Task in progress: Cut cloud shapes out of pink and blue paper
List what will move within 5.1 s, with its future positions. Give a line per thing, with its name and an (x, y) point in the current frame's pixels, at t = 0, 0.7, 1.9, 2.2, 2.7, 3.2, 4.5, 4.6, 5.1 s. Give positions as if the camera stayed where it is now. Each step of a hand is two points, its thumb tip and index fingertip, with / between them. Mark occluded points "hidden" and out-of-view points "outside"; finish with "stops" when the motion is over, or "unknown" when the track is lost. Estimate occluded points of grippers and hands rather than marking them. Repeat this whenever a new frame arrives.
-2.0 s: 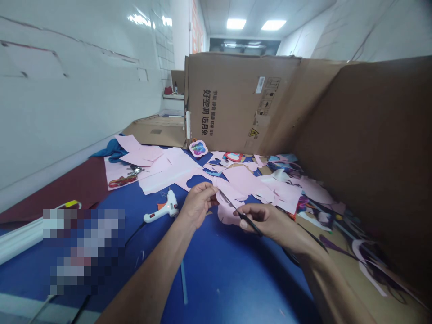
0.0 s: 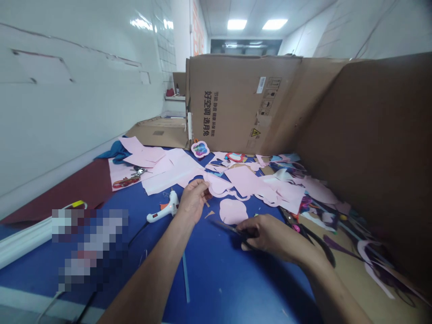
small black-handled scissors: (233, 230) (227, 216) (224, 241) stops
pink paper piece with scalloped edge: (217, 185) (214, 183) (233, 204) (233, 206) (233, 206) (233, 209) (234, 214) (233, 215) (234, 220)
pink cloud-shaped cutout: (233, 212) (233, 212) (242, 201) (241, 200) (242, 201) (243, 207) (244, 213) (244, 214) (247, 217)
left hand: (212, 183)/(206, 185) (208, 183)/(200, 182) (231, 196)/(222, 194) (232, 196)/(225, 198) (234, 196)/(226, 199) (232, 193)/(226, 195) (236, 198)/(232, 200) stops
right hand: (244, 246)/(241, 245) (237, 233)/(238, 226) (242, 198)/(242, 201) (243, 198)/(244, 201) (242, 198)/(243, 199) (242, 200)/(243, 202) (244, 203)/(244, 203) (245, 204)/(243, 203) (244, 208)/(241, 207)

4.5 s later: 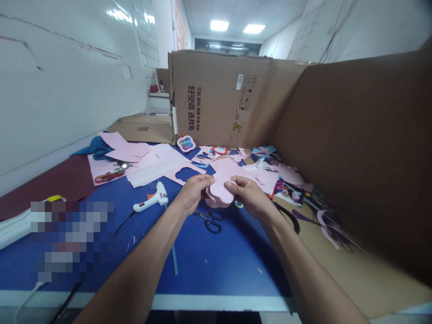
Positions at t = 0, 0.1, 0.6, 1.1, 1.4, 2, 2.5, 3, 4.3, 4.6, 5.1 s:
small black-handled scissors: (209, 219) (209, 219) (209, 219) (209, 219) (205, 217) (209, 201) (193, 199) (200, 197) (212, 190) stops
pink paper piece with scalloped edge: (216, 195) (215, 196) (216, 200) (203, 176) (201, 173) (191, 171) (205, 177) (208, 176) (205, 171) stops
pink cloud-shaped cutout: (222, 188) (222, 189) (224, 189) (215, 198) stops
left hand: (217, 181)/(214, 183) (217, 181)/(214, 183) (218, 182)/(215, 184) (198, 171)/(195, 172) (195, 170)/(192, 171) (184, 168)/(181, 171) (199, 173)/(194, 180) (201, 171)/(196, 178) (198, 169)/(196, 172) (200, 169)/(197, 173) (201, 170)/(198, 175)
right hand: (224, 184)/(225, 186) (225, 184)/(224, 186) (224, 187)/(223, 189) (219, 210)/(218, 206) (219, 226)/(208, 217) (215, 210)/(205, 200) (198, 211)/(191, 196) (201, 206)/(199, 196) (209, 196)/(212, 204) (209, 196)/(210, 202) (209, 201)/(206, 198)

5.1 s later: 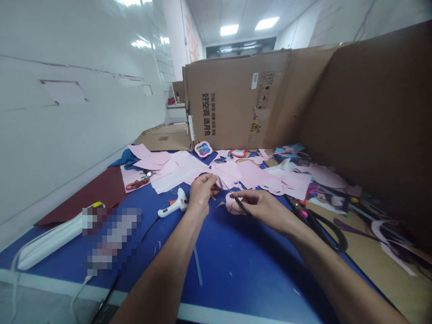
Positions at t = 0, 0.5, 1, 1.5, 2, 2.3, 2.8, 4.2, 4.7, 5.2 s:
right hand: (230, 207)/(227, 204) (231, 207)/(226, 200) (229, 205)/(226, 203) (227, 207)/(226, 207) (228, 204)/(231, 212) (227, 205)/(231, 212) (228, 205)/(226, 207) (229, 207)/(228, 212) stops

